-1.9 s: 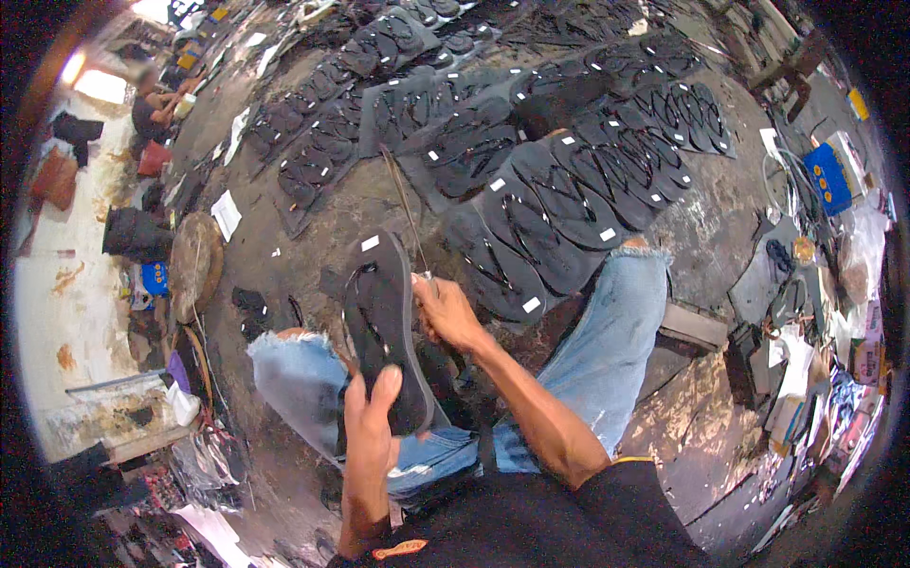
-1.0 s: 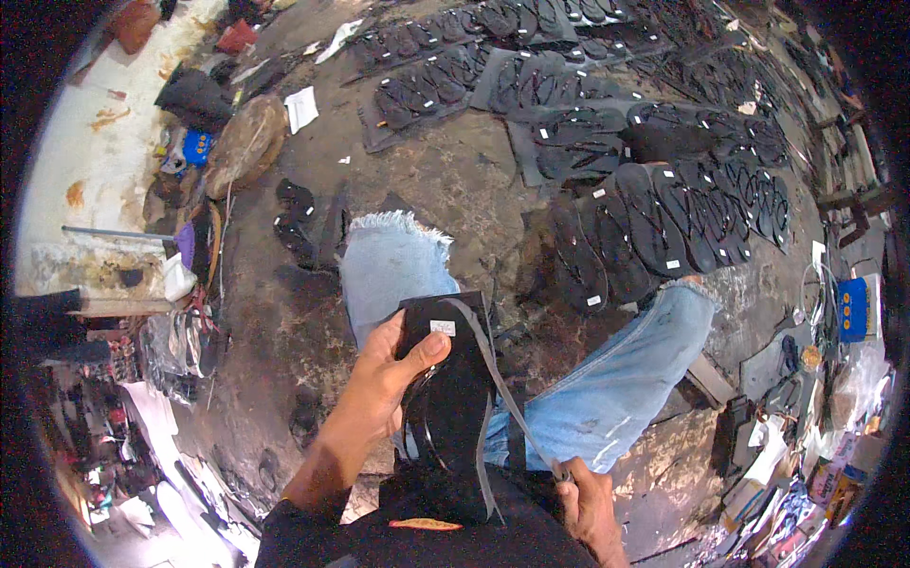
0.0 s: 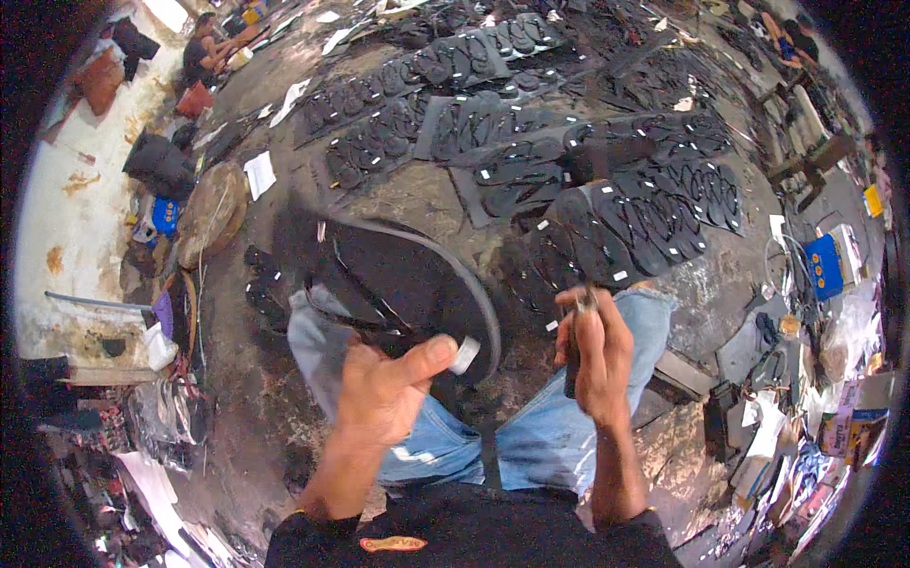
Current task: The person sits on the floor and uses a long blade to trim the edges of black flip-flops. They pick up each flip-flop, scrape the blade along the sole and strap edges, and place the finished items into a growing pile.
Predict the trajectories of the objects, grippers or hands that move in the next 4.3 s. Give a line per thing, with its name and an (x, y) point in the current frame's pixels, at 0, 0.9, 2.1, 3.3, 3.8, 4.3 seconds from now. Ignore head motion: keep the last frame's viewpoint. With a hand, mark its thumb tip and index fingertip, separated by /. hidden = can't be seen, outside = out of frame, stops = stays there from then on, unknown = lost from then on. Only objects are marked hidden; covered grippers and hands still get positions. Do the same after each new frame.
long curved knife: (591, 248) (471, 298) (408, 319) (466, 395) (369, 307) (503, 357)
black flip-flop: (398, 291) (420, 324) (405, 367) (435, 445) (454, 448) (393, 305)
left hand: (417, 321)/(398, 277) (482, 383)/(462, 324) (433, 396)/(418, 370) (417, 370)/(413, 350) (452, 390)/(432, 353) (411, 324)/(420, 303)
right hand: (585, 318)/(557, 317) (539, 393)/(560, 383) (479, 389)/(490, 380) (517, 445)/(537, 432) (462, 315)/(482, 328) (553, 422)/(544, 410)

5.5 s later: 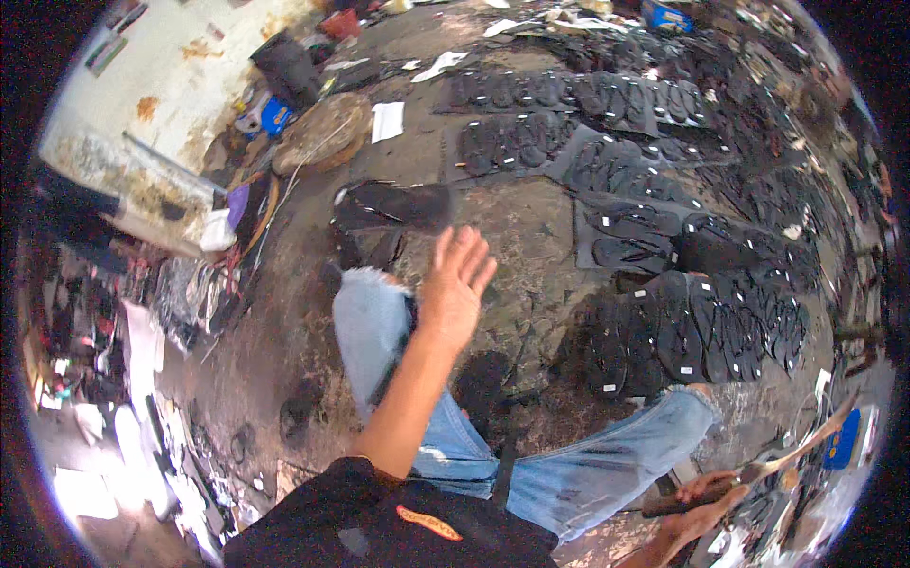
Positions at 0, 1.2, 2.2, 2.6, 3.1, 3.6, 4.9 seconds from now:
long curved knife: (779, 461) (581, 337) (656, 289) (695, 260) (530, 439) (520, 366) (566, 374)
black flip-flop: (395, 206) (398, 226) stops
black flip-flop: (607, 346) (604, 282) (586, 329) (593, 357) (482, 459) (497, 428) (545, 332)
black flip-flop: (641, 342) (635, 298) (614, 333) stops
black flip-flop: (677, 329) (677, 309) (652, 327) stops
sheet of joined black flip-flops: (727, 327) (717, 340) stops
left hand: (478, 251)/(486, 247) (595, 305)/(576, 298) (561, 353)/(550, 326) (540, 403)/(526, 337) (492, 373)/(511, 369) (516, 386)/(517, 368) (545, 369)/(550, 339)
right hand: (743, 483)/(718, 470) (568, 377)/(569, 387) (569, 280)/(573, 278) (608, 301)/(601, 317) (538, 511)/(547, 499) (570, 441)/(584, 442) (584, 458)/(600, 450)

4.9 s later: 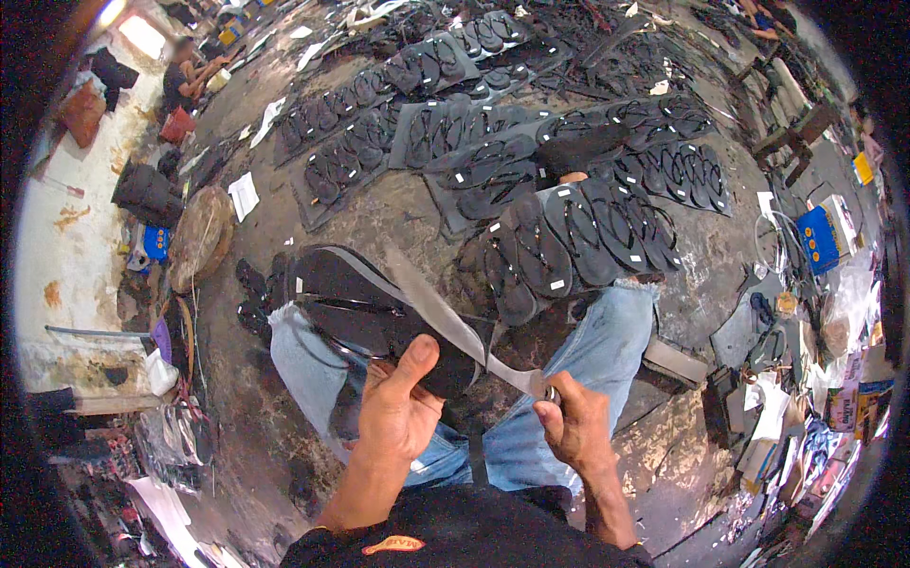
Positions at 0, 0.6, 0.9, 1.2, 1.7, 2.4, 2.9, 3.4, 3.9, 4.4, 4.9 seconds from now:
long curved knife: (466, 338) (371, 343) (385, 180) (438, 198) (479, 439) (399, 348) (536, 237) (495, 386) (416, 338) (626, 299) (533, 309)
black flip-flop: (381, 319) (398, 365) (401, 394) (424, 357) (430, 436) (447, 454) (337, 306) (383, 330) (395, 352) (236, 269) (254, 283)
black flip-flop: (505, 277) (505, 277) (505, 277) (505, 277) (505, 277) (505, 277) (505, 277) (505, 277) (505, 277) (505, 277) (459, 243)
black flip-flop: (537, 248) (537, 248) (537, 248) (537, 248) (537, 248) (537, 248) (537, 248) (537, 248) (537, 248) (537, 248) (510, 229)
left hand: (415, 349)/(413, 318) (448, 438)/(429, 376) (444, 462)/(411, 410) (457, 438)/(426, 383) (372, 377)/(388, 366) (418, 381)/(418, 370) (345, 328)/(351, 308) (420, 380)/(420, 356) (442, 421)/(423, 373) (457, 264)/(465, 275) (471, 251)/(468, 271)
right hand: (527, 406)/(544, 389) (467, 383)/(485, 367) (453, 258)/(476, 262) (447, 295)/(450, 290) (534, 499)/(535, 481) (484, 383)/(503, 381) (542, 304)/(521, 306) (540, 445)/(556, 435) (492, 391)/(509, 384) (605, 369)/(568, 382) (532, 371)/(536, 377)

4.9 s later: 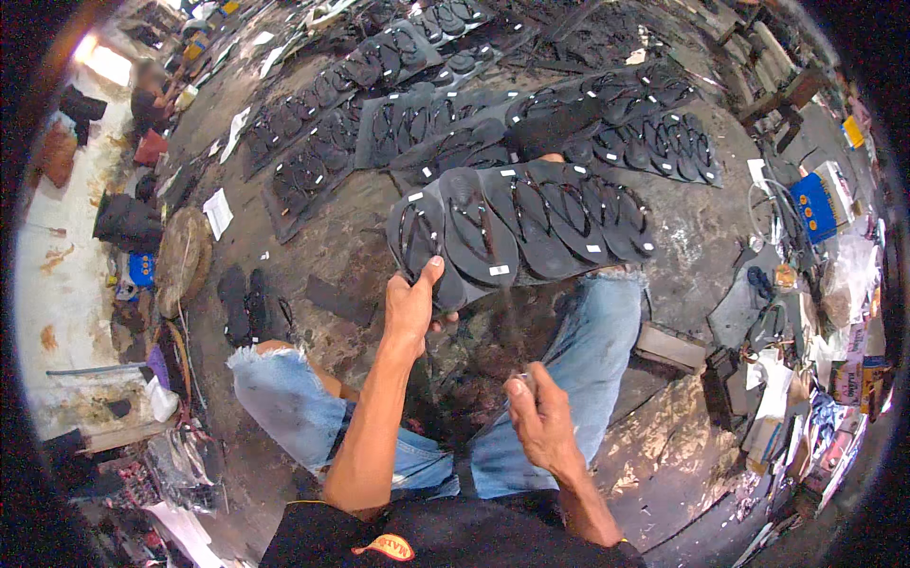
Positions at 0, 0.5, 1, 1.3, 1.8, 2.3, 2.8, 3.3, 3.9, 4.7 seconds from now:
long curved knife: (509, 312) (467, 295) (433, 230) (438, 206) (456, 193) (449, 336) (438, 427) (371, 347) (479, 390) (389, 339)
black flip-flop: (424, 248) (426, 253) (431, 264) (434, 259) (397, 312) (368, 444) (379, 466) (387, 454) (319, 337) (361, 364)
black flip-flop: (478, 227) (479, 231) (484, 239) (486, 233) (494, 252) stops
left hand: (438, 255)/(438, 275) (438, 264)/(442, 292) (439, 269)/(445, 290) (442, 267)/(448, 287) (409, 358)/(405, 339) (334, 368)/(352, 353) (368, 421)/(375, 403) (375, 415)/(370, 391) (360, 359)/(367, 344) (419, 425)/(405, 387)
right hand: (511, 380)/(518, 383) (477, 332)/(489, 349) (461, 301)/(478, 295) (476, 287)/(481, 266) (435, 242)/(416, 266) (488, 411)/(479, 384) (491, 470)/(507, 447) (415, 357)/(444, 364) (515, 471)/(517, 456) (435, 385)/(442, 379)

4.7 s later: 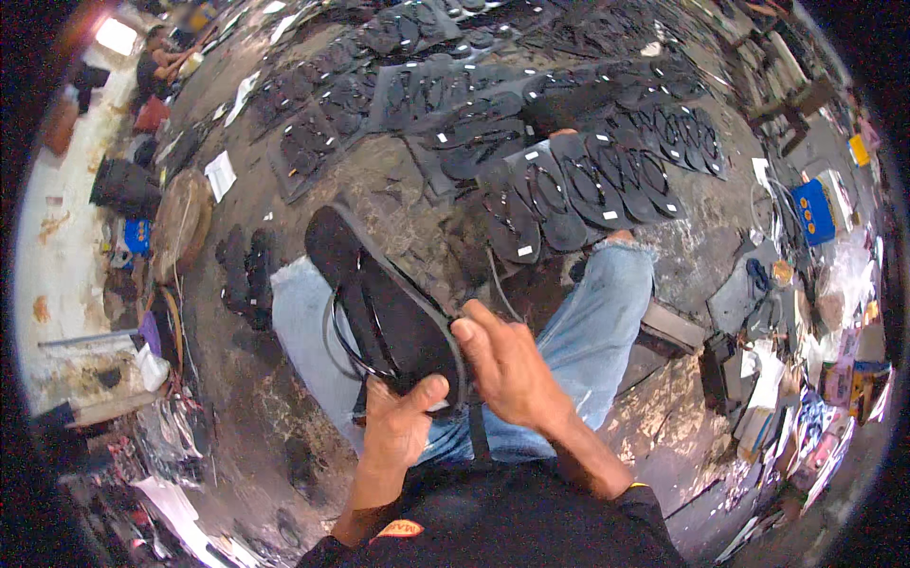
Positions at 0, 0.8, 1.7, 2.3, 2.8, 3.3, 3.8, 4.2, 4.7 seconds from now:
long curved knife: (412, 284) (374, 283) (463, 399) (371, 286) (486, 294) (459, 342) (605, 190) (636, 258) (651, 301)
black flip-flop: (381, 310) (391, 335) (409, 417) (421, 412) (340, 285) (364, 316) (416, 300) (226, 276) (288, 270)
left hand: (441, 375)/(424, 337) (421, 407)/(414, 374) (349, 355)/(369, 331) (411, 355)/(408, 332) (352, 307)/(354, 286) (424, 371)/(400, 319) (439, 396)/(421, 342) (233, 310)/(235, 301) (463, 233)/(448, 239)
right hand: (460, 331)/(463, 329) (439, 332)/(449, 321) (516, 453)/(524, 438) (428, 296)/(465, 303) (539, 376)/(525, 359) (534, 389)/(545, 380) (579, 307)/(543, 319) (700, 353)/(699, 348) (643, 351)/(640, 347)

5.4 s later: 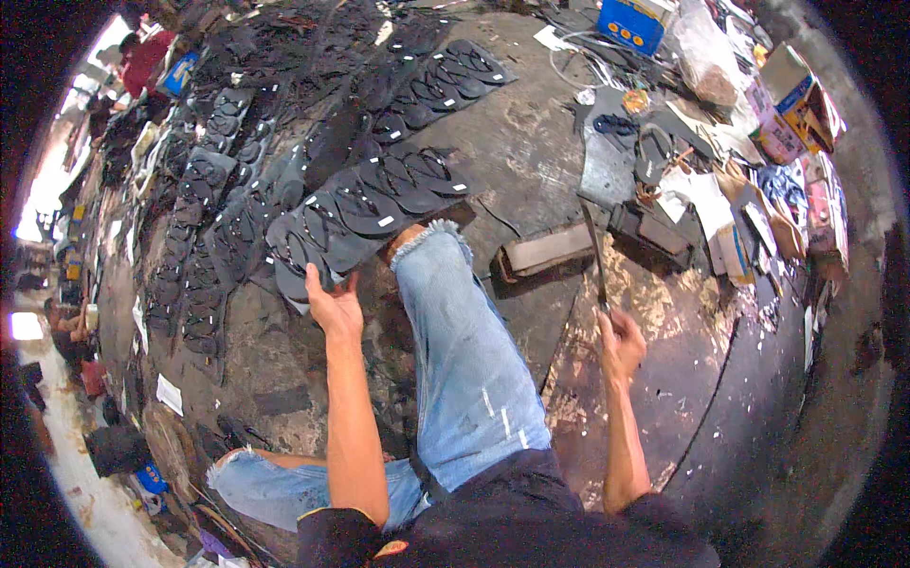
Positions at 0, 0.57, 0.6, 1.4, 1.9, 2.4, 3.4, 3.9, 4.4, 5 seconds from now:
long curved knife: (599, 270) (585, 230) (586, 229) (582, 264) (533, 256) (583, 231) (353, 328) (317, 310) (303, 300) hidden
black flip-flop: (294, 263) (271, 269) (268, 271) (266, 288) (266, 288) (265, 290) (276, 316) (275, 309) (274, 308) (293, 340)
sheet of joined black flip-flops: (380, 203) (360, 209) (358, 211) (356, 213) (353, 215) (352, 213) (345, 236) (348, 230) (341, 224) (357, 224)
left hand: (309, 264)/(315, 259) (306, 280)/(282, 288) (301, 283)/(273, 292) (287, 292)/(287, 296) (286, 294)/(292, 294) (287, 293)/(283, 291) (287, 325)/(301, 338) (292, 321)/(305, 329) (291, 318)/(300, 324) (299, 389)/(321, 394)
right hand: (599, 310)/(609, 302) (590, 300)/(595, 274) (590, 302)/(594, 276) (584, 305)/(585, 304) (570, 299)/(572, 298) (593, 300)/(599, 278) (377, 364)/(389, 364) (350, 359)/(371, 356) (337, 323)/(339, 321) (276, 313)/(293, 314)

